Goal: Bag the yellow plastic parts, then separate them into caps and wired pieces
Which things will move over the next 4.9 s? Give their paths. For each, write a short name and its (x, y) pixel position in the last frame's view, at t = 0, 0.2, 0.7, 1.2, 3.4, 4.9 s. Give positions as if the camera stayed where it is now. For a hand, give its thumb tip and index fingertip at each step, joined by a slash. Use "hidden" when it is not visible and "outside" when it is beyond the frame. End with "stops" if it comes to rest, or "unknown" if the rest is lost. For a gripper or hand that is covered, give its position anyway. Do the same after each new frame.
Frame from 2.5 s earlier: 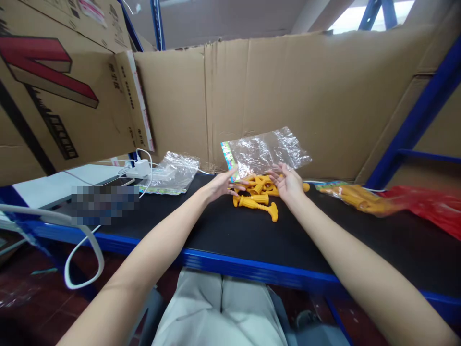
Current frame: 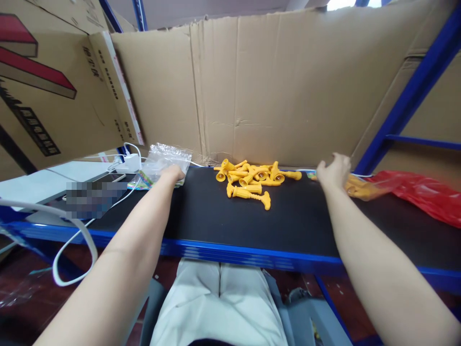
clear plastic bag with colorful header: (166, 163) (173, 170) (164, 172) stops
clear plastic bag with colorful header: (354, 186) (354, 186) (344, 184) (345, 183) (260, 149) (235, 141)
left hand: (184, 177)/(180, 173) (202, 168)/(200, 163) (221, 175)/(223, 169) (213, 178)/(212, 172) (243, 147)/(244, 140) (223, 153)/(219, 156)
right hand: (320, 164)/(327, 155) (314, 185)/(320, 179) (324, 180)/(330, 174) (328, 172)/(333, 171) (265, 153)/(269, 145) (255, 150)/(250, 157)

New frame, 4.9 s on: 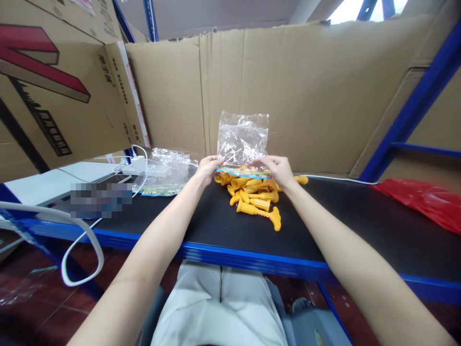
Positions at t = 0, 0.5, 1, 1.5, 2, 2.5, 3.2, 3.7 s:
clear plastic bag with colorful header: (243, 146) (240, 153) (247, 162) (250, 167) (255, 165) (247, 163) (244, 149) (232, 140)
left hand: (227, 157)/(224, 160) (218, 157)/(221, 159) (221, 157)/(220, 166) (231, 157)/(229, 167) (231, 158)/(228, 169) (224, 158)/(219, 169) (221, 155)/(219, 166) (198, 195)/(191, 176)
right hand: (259, 155)/(254, 162) (264, 157)/(264, 155) (270, 156)/(267, 158) (268, 156)/(266, 164) (280, 150)/(271, 160) (275, 150)/(265, 163) (265, 158)/(265, 162) (250, 151)/(251, 155)

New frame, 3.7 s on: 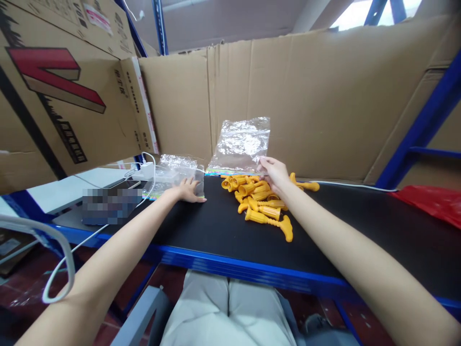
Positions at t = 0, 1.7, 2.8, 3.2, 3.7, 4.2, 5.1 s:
clear plastic bag with colorful header: (241, 147) (167, 175) (172, 180) stops
long yellow plastic leg part: hidden hidden (276, 182) (276, 170) (291, 162) (267, 174) hidden
left hand: (205, 201)/(199, 181) (190, 193)/(198, 191) unknown
right hand: (259, 157)/(259, 161) (266, 178)/(262, 178) (284, 184)/(278, 182) (279, 179)/(280, 176) (276, 169)/(280, 162) (267, 167)/(264, 171) (265, 179)/(268, 179)

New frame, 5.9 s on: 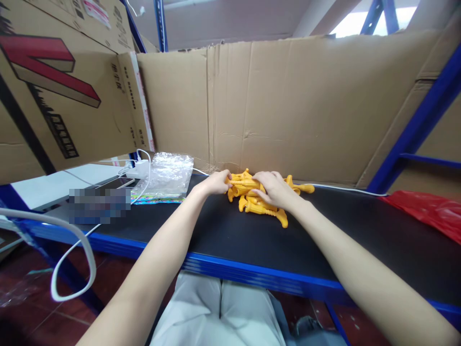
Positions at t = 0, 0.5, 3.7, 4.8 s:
yellow plastic piece with wire: hidden (227, 179) (201, 176) (201, 176)
left hand: (231, 186)/(231, 180) (228, 185)/(228, 181) (236, 166)/(242, 160) (241, 181)/(242, 168)
right hand: (255, 188)/(251, 181) (264, 178)/(256, 177) (304, 193)/(303, 184) (259, 179)/(254, 175)

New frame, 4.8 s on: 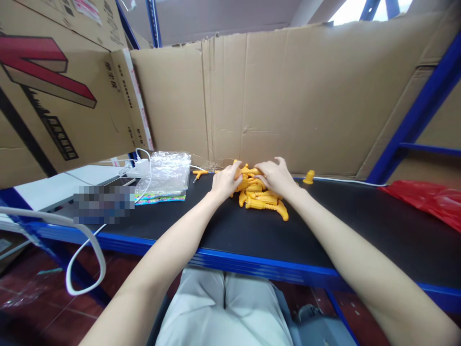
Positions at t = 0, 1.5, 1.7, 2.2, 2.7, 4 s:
yellow plastic cap: hidden (327, 184) (322, 181) (317, 177) stops
yellow plastic piece with wire: (238, 166) (228, 168) (229, 168) (220, 166) (199, 157) (201, 171)
left hand: (241, 176)/(241, 163) (226, 174)/(227, 171) (226, 174)/(226, 171) (219, 171)/(224, 166) (202, 160)/(204, 156) (204, 180)/(207, 175)
right hand: (259, 174)/(254, 169) (323, 187)/(327, 186) (320, 188)/(326, 185) (312, 187)/(313, 185) unknown

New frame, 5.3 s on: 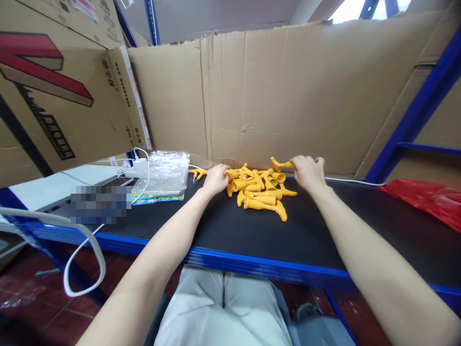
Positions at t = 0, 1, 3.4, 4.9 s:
yellow plastic piece with wire: hidden (235, 165) (221, 169) (201, 166)
curved yellow plastic part: (283, 164) hidden (293, 181) (293, 181)
left hand: (226, 175)/(231, 169) (237, 172)/(239, 163) (218, 175)/(219, 173) (199, 173)/(201, 166)
right hand: (298, 168)/(291, 164) (261, 169)/(257, 165) (326, 180)/(327, 187) (316, 185)/(319, 185)

